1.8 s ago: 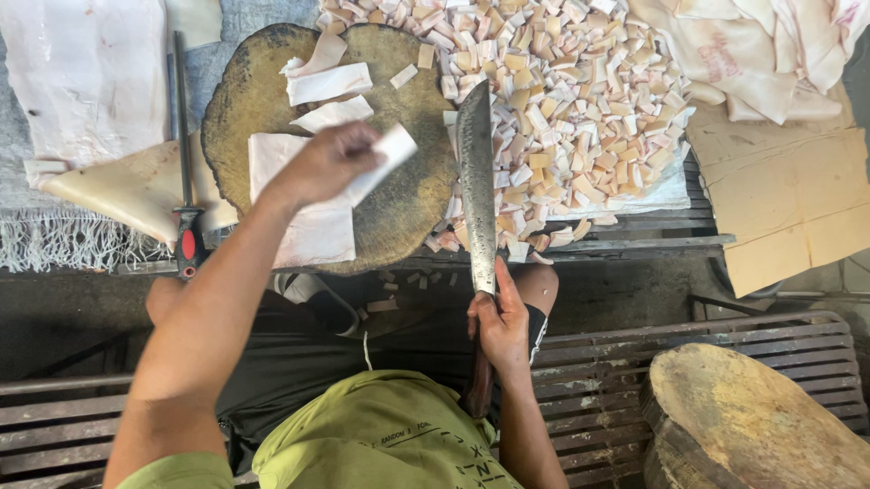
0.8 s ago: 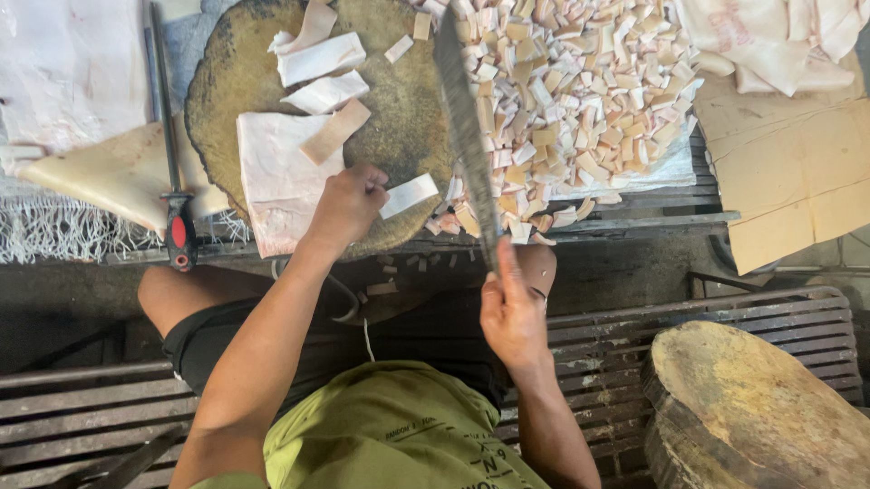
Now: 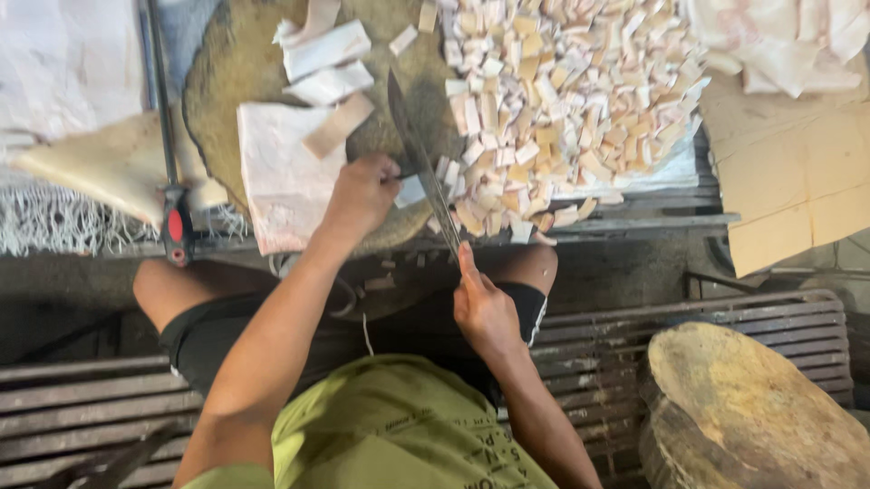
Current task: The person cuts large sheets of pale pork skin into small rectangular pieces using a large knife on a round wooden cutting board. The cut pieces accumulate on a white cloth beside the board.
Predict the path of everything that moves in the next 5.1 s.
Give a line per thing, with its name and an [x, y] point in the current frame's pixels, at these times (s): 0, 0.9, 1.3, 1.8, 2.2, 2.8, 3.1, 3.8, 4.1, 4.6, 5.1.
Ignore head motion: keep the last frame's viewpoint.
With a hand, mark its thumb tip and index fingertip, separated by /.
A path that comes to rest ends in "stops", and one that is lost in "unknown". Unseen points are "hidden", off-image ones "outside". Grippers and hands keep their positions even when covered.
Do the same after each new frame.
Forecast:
large knife: [426, 174] [432, 217] [454, 163] [519, 126] [436, 159] [460, 140] [419, 180] [448, 186] [432, 201] [460, 163] [531, 131]
tan-backed pork skin strip: [339, 125] [340, 122] [373, 132] [412, 174] [407, 181] [400, 185] [393, 191] [383, 198] hidden hidden hidden
short white pork skin strip: [329, 84] [329, 84] [329, 84] [329, 84] [329, 84] [329, 84] [329, 84] [329, 84] [346, 87] [396, 133] [411, 198]
left hand: [398, 180]/[394, 169] [309, 127]/[302, 95] [361, 138]/[356, 126] [376, 210]/[392, 200] [362, 214]/[379, 198] [362, 216]/[373, 207] [366, 214]/[376, 202] [305, 151]/[314, 126] [345, 113]/[341, 96] [379, 155]/[380, 124] [376, 230]/[381, 207]
right hand: [468, 288]/[471, 243] [472, 325]/[477, 282] [486, 267]/[490, 228] [520, 268]/[543, 233] [481, 261]/[485, 219] [491, 274]/[506, 233] [465, 289]/[466, 245] [480, 310]/[488, 268] [473, 297]/[479, 256] [476, 255]/[490, 213] [507, 280]/[535, 246]

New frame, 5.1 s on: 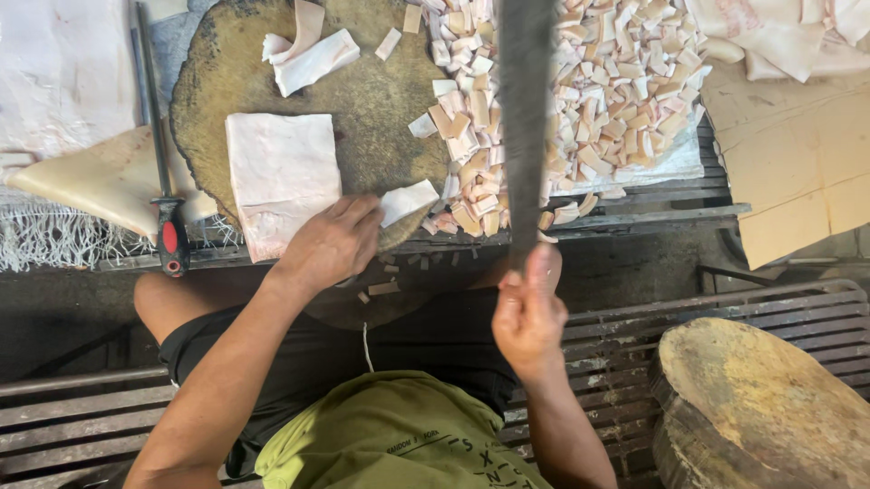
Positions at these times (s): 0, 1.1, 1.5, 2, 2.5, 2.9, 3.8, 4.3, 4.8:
large knife: [525, 129] [417, 184] [482, 141] [429, 187] [452, 154] [422, 188] [430, 164] [431, 164] [385, 204]
short white pork skin strip: [406, 202] [402, 198] [401, 200] [388, 203] [431, 183] hidden hidden hidden hidden
long white pork skin strip: [317, 62] [317, 62] [317, 62] [317, 62] [317, 62] [289, 65] [384, 213] [387, 201] [371, 235]
long pinkish pork skin strip: [306, 29] [306, 29] [306, 29] [306, 29] [306, 29] [354, 95] [417, 182] [416, 184] [397, 194]
left hand: [374, 236]/[377, 213] [372, 218]/[381, 206] [370, 221]/[379, 210] [332, 168]/[342, 152] [316, 94]/[299, 39] [282, 30]/[259, 2] [405, 181]/[388, 165] [388, 175]/[379, 158] [359, 198]/[349, 192]
right hand: [508, 282]/[534, 246] [471, 283]/[476, 241] [494, 293]/[509, 256] [488, 306]/[490, 262] [496, 255]/[497, 217] [487, 282]/[485, 241] [469, 287]/[475, 245] [467, 274]/[475, 233] [449, 311]/[442, 266]

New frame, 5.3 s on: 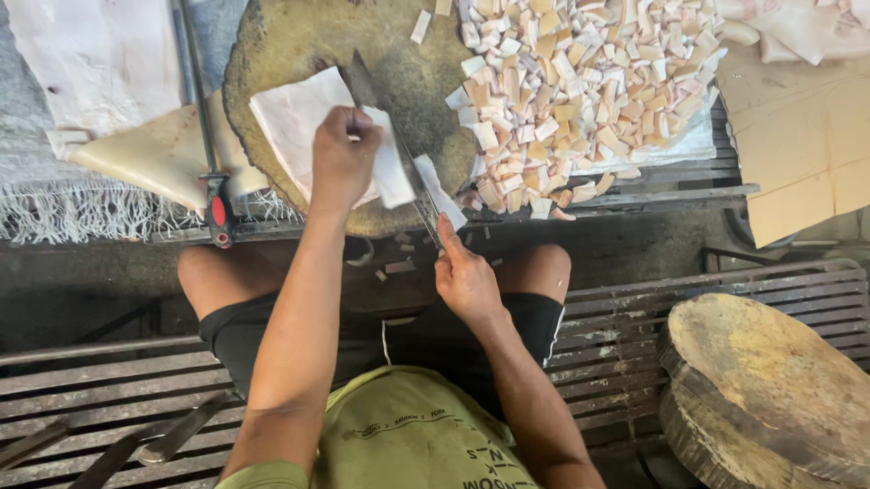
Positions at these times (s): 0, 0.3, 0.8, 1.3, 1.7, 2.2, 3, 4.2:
large knife: [400, 152] [466, 154] [466, 150] [479, 128] [515, 100] [450, 142] [528, 116] [502, 123]
long white pork skin strip: [389, 163] [337, 137] stops
long pinkish pork skin strip: [439, 193] [439, 193] [435, 197] [416, 173] [432, 168] stops
left hand: [378, 129]/[367, 123] [397, 182]/[414, 142] [411, 200]/[413, 176] [394, 193]/[391, 174] [396, 170]/[403, 152] [404, 171]/[401, 158] [408, 164]/[404, 154] [437, 189]/[417, 180]
right hand: [446, 257]/[448, 214] [470, 256]/[485, 214] [481, 238]/[489, 194] [498, 246]/[517, 204] [512, 251]/[532, 212] [492, 256]/[500, 211] [518, 258]/[544, 223] [516, 247]/[535, 207]

